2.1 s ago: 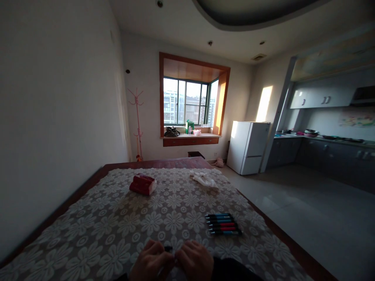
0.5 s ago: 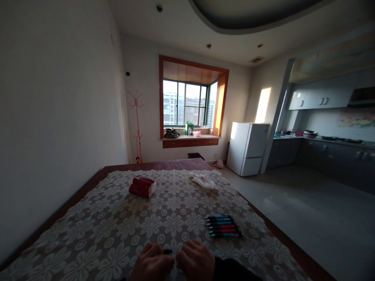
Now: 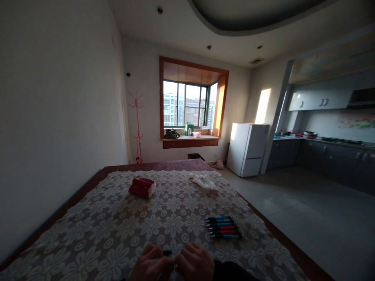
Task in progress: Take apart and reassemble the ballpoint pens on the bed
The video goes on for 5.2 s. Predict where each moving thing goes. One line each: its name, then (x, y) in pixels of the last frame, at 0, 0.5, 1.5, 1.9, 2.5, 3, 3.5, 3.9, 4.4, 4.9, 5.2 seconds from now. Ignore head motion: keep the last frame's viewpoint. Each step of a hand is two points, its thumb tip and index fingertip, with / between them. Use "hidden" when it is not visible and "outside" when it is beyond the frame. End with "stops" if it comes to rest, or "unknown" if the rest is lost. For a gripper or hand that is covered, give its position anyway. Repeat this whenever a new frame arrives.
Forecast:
red ballpoint pen: (174, 254) (174, 253) (190, 252) (189, 252) (188, 252) (188, 254) (190, 252) (190, 252) (189, 255) (189, 257) (185, 258)
left hand: (169, 262)/(169, 268) (172, 263)/(169, 264) (164, 268)/(168, 266) (168, 254)/(167, 258) (166, 251)/(169, 249) (167, 251)/(168, 249) (165, 249)/(167, 249) (165, 249)/(167, 248) (166, 253)/(169, 250) (169, 257)/(171, 254) (172, 262)/(172, 247)
right hand: (174, 264)/(181, 265) (172, 264)/(178, 265) (183, 245)/(184, 252) (183, 245)/(184, 253) (182, 248)/(183, 255) (182, 247)/(183, 255) (184, 248)/(183, 255) (184, 247)/(183, 254) (182, 248)/(182, 255) (180, 253)/(179, 256) (178, 257)/(176, 261)

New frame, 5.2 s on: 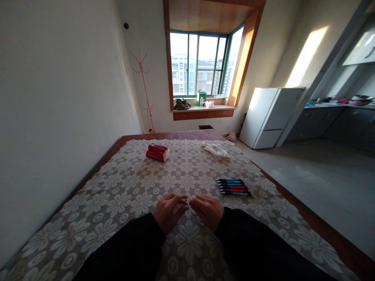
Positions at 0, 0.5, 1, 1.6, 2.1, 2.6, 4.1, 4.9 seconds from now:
left hand: (187, 207)/(187, 197) (180, 203)/(184, 199) (180, 202)/(184, 199) (182, 202)/(185, 200) (181, 202)/(185, 200) (181, 202)/(185, 200) (185, 204)/(186, 202) (185, 205)/(186, 202)
right hand: (192, 205)/(190, 207) (198, 198)/(196, 202) (198, 200)/(197, 203) (196, 200)/(195, 203) (197, 200)/(195, 203) (197, 200)/(196, 203) (195, 207)/(191, 202) (192, 207)/(191, 204)

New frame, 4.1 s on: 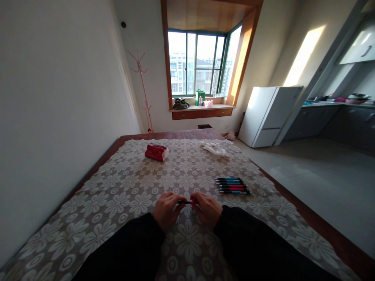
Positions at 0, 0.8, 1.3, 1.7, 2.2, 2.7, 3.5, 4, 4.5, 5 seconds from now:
red ballpoint pen: (193, 203) (194, 203) (192, 204) (191, 204) (192, 204) (191, 204) (193, 192) (192, 196) (192, 194) (192, 199)
black pen grip section: (185, 201) (184, 202) (185, 203) (185, 203) (185, 203) (185, 203) (183, 194) (183, 198) (183, 196) (183, 200)
left hand: (184, 204)/(186, 202) (184, 205)/(185, 202) (184, 205)/(185, 202) (184, 204)/(185, 202) (184, 204)/(185, 202) (184, 205)/(184, 200) (179, 194)/(179, 202) (181, 198)/(180, 206) (179, 196)/(180, 203) (179, 198)/(178, 211)
right hand: (194, 206)/(190, 201) (191, 206)/(190, 203) (191, 205)/(191, 204) (190, 203)/(192, 204) (191, 204)/(193, 205) (191, 203)/(192, 203) (203, 186)/(197, 188) (209, 186)/(198, 194) (208, 191)/(196, 192) (200, 198)/(199, 197)

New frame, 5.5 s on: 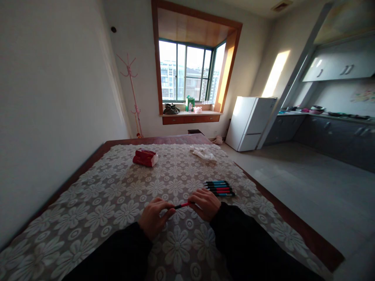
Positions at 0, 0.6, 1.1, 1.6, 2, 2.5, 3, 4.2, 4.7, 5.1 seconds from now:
red ballpoint pen: (185, 205) (222, 196) hidden hidden hidden hidden hidden hidden hidden hidden
black pen grip section: (178, 207) (214, 197) hidden hidden hidden hidden hidden hidden hidden hidden
bunch of ballpoint pens: (220, 188) (220, 188) (214, 190) (213, 185) (191, 189) (158, 201) (131, 201) hidden (120, 202) (120, 202)
blue ballpoint pen: hidden hidden hidden hidden hidden hidden hidden (150, 191) (179, 203) (179, 203)
black pen grip section: hidden hidden hidden hidden hidden hidden hidden (149, 182) (173, 203) (173, 204)
left hand: (174, 209)/(175, 209) (175, 212)/(177, 212) (175, 212)/(176, 212) (176, 213)/(176, 210) (180, 216)/(177, 192) (169, 200)/(165, 198) (135, 212)/(136, 189) (155, 189)/(149, 184) (177, 206)/(176, 204) (177, 204)/(175, 205)
right hand: (190, 203)/(190, 203) (228, 196)/(227, 197) (224, 199)/(212, 181) (218, 194)/(212, 186) (182, 194)/(182, 188) (182, 208)/(179, 192) (186, 199)/(183, 187) (181, 199)/(179, 188) (181, 205)/(182, 204) (181, 205)/(184, 205)

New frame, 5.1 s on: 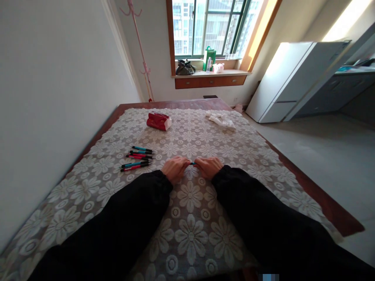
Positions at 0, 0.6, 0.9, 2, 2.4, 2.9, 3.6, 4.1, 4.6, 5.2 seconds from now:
blue ballpoint pen: (192, 164) (190, 164) (192, 164) (203, 155) (203, 157) (202, 157) (205, 155) (205, 157) stops
left hand: (189, 164)/(188, 165) (189, 162)/(188, 163) (188, 162)/(189, 164) (182, 159)/(187, 160) (186, 161)/(189, 160) (188, 165)/(188, 164) (179, 164)/(184, 160) (186, 167)/(187, 166) (184, 165)/(186, 164) (189, 166)/(189, 166)
right hand: (194, 166)/(196, 166) (194, 165)/(193, 164) (193, 164)/(193, 164) (206, 157)/(200, 155) (197, 161)/(196, 163) (199, 163)/(196, 164) (207, 154)/(204, 155) (207, 154)/(204, 155) (206, 155)/(203, 156) (203, 162)/(201, 162)

